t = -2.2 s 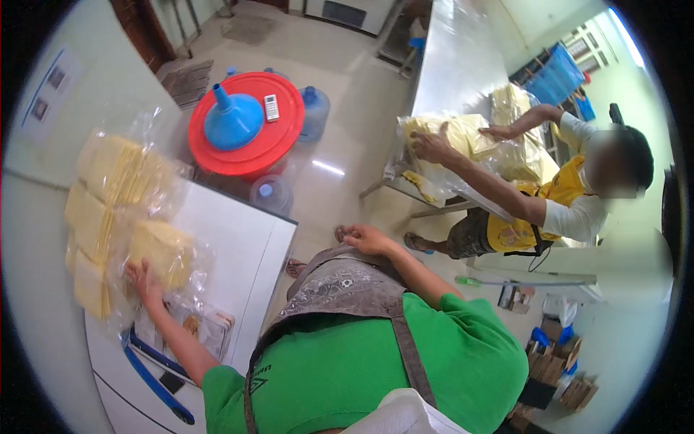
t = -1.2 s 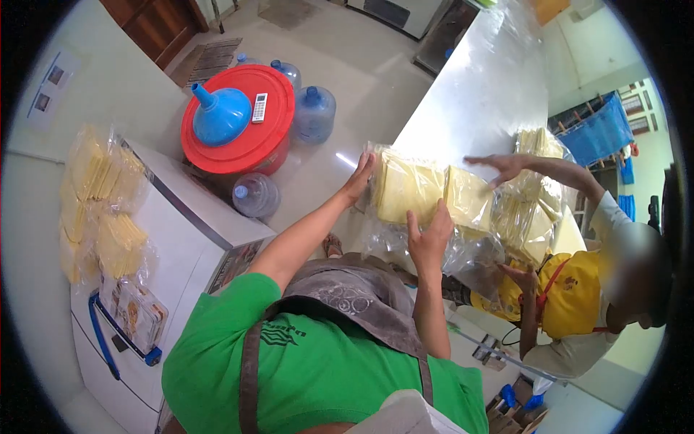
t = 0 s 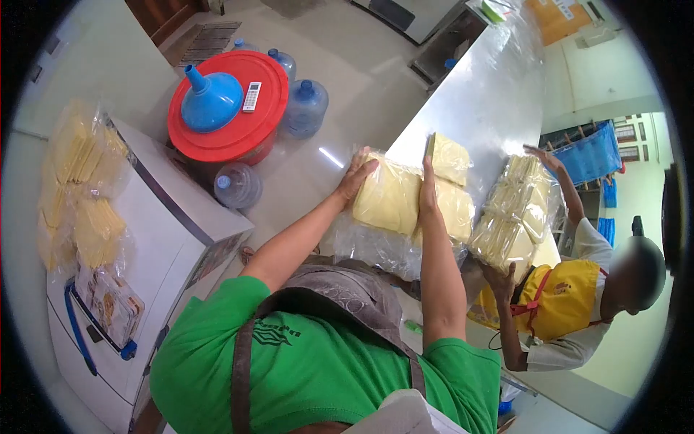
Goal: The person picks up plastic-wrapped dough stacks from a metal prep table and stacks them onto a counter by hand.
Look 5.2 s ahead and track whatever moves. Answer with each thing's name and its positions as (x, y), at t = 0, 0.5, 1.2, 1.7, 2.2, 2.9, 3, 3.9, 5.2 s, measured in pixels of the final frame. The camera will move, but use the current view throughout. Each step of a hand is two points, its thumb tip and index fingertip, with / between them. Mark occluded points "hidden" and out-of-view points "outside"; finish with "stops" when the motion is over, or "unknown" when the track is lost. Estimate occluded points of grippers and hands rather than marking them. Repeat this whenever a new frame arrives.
plastic-wrapped yellow dough stack: (388, 197) (362, 217) (109, 241) (63, 237) stops
plastic-wrapped yellow dough stack: (453, 212) (453, 212) (453, 212) (453, 212) (453, 212) (453, 212) (453, 212) (296, 189) (113, 188)
left hand: (374, 158)/(368, 147) (332, 177)/(330, 172) (58, 243)/(73, 228) (34, 245)/(45, 229) (41, 247)/(54, 237) (165, 215)/(171, 200) (247, 214)/(253, 202) (271, 191)/(272, 177) (189, 225)/(187, 222)
right hand: (427, 156)/(407, 165) (393, 184)/(362, 184) (82, 204)/(90, 216) (43, 209)/(52, 219) (54, 218)/(70, 190) (333, 220)/(351, 217) (410, 227)/(428, 232) (305, 186)/(304, 181) (280, 97)/(310, 76)

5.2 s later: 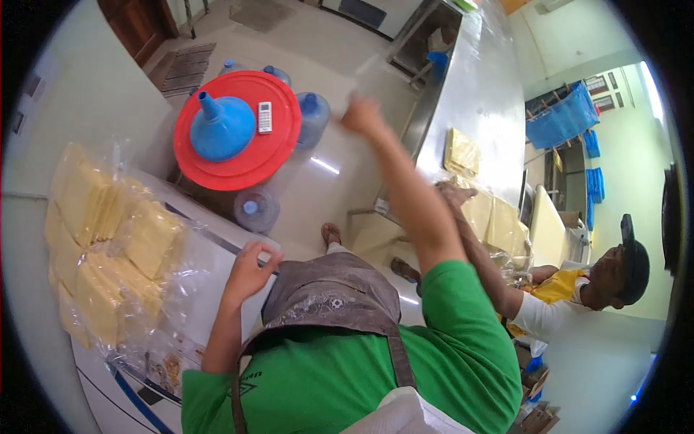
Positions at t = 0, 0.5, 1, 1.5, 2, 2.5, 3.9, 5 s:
thin plastic-wrapped yellow dough stack: (462, 152) (463, 150) (402, 128) (200, 220) (142, 239) stops
plastic-wrapped yellow dough stack: hidden hidden hidden hidden hidden (521, 251) (505, 266) (495, 288)
left hand: (280, 254)/(271, 252) (416, 162)/(408, 158) (397, 131)/(382, 127) (203, 259)/(169, 238) (225, 325)/(216, 312) (296, 269)/(297, 258) (488, 262)/(478, 255) (494, 281)/(483, 267)
right hand: (329, 118)/(351, 95) (463, 145)/(467, 154) (404, 130)/(401, 123) (198, 224)/(191, 209) (208, 260)/(193, 227) (419, 298)/(428, 289) (504, 249)/(493, 245) (510, 268)/(493, 266)

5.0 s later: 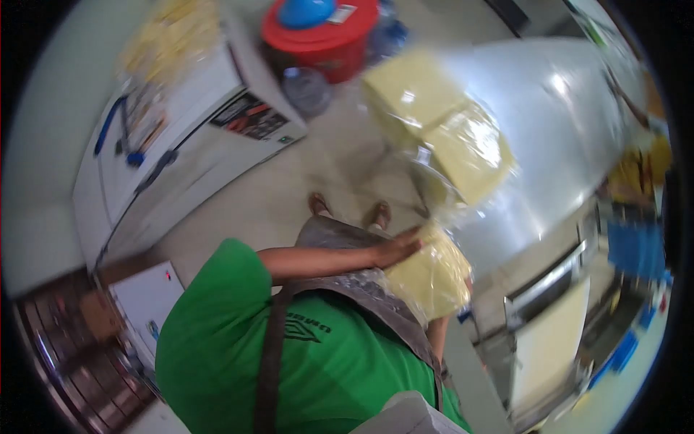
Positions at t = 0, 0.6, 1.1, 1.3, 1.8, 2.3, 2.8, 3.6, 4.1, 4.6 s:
plastic-wrapped yellow dough stack: (429, 273) (272, 224) (170, 148) (163, 112) (167, 83) stops
plastic-wrapped yellow dough stack: (468, 152) (468, 152) (468, 152) (468, 152) (468, 152) (468, 152) (468, 152) (465, 157) (443, 183) (396, 227)
left hand: (422, 240)/(431, 225) (233, 200)/(254, 184) (141, 148)/(165, 136) (128, 114)/(151, 101) (146, 82)/(156, 85) (137, 93)/(137, 81) (190, 140)/(197, 127) (413, 169)/(418, 168) (386, 157)/(420, 164) (362, 177)/(395, 195)
right hand: (470, 269)/(454, 253) (295, 221)/(297, 209) (173, 121)/(184, 133) (173, 86)/(180, 98) (170, 61)/(175, 72) (194, 84)/(215, 71) (315, 120)/(336, 112) (476, 121)/(470, 127) (473, 159)/(457, 160) (431, 200)/(413, 194)

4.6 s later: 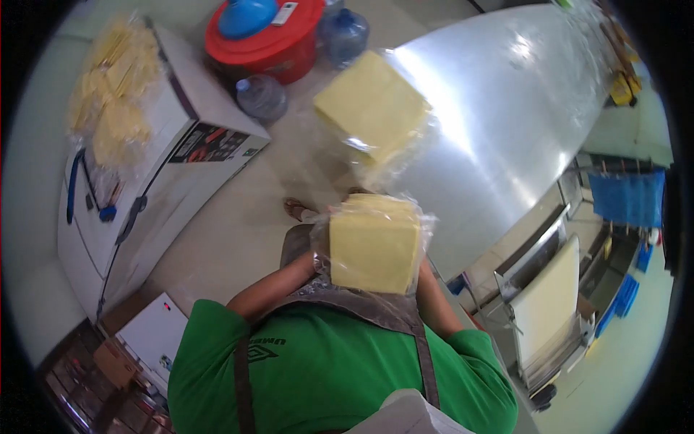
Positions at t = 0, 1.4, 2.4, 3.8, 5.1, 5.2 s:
plastic-wrapped yellow dough stack: (374, 247) (156, 111) (121, 87) (113, 89) stops
plastic-wrapped yellow dough stack: (371, 105) (371, 105) (371, 105) (371, 105) (301, 151) (274, 154)
left hand: (332, 203)/(368, 212) (125, 109)/(143, 98) (104, 79)/(98, 85) (173, 140)/(180, 134) (258, 146)/(286, 133) (235, 151)/(262, 137)
right hand: (405, 214)/(386, 207) (169, 79)/(174, 91) (140, 73)/(147, 80) (319, 31)/(368, 15) unknown

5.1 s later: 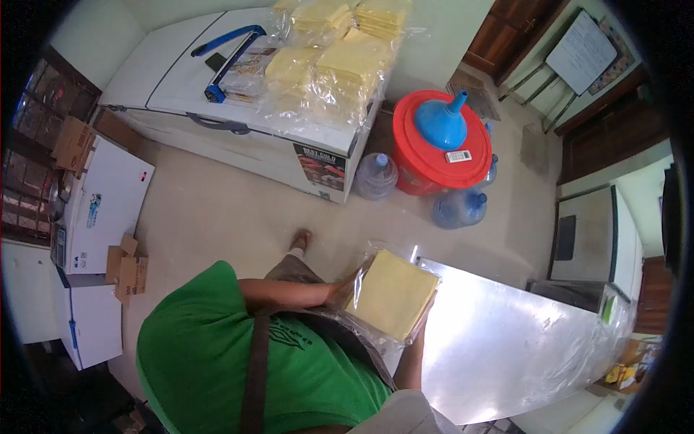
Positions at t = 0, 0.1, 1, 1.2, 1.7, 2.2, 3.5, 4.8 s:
plastic-wrapped yellow dough stack: (393, 294) (381, 278) (259, 6) (270, 2) outside (309, 15) (309, 15) hidden
flat plastic-wrapped dough packet: hidden hidden hidden hidden hidden hidden (170, 43) (128, 35)
left hand: (374, 254)/(391, 263) (360, 238)/(379, 248) outside outside (275, 12)/(289, 20) (270, 4)/(282, 10) (188, 79)/(205, 73) (167, 90)/(167, 96)

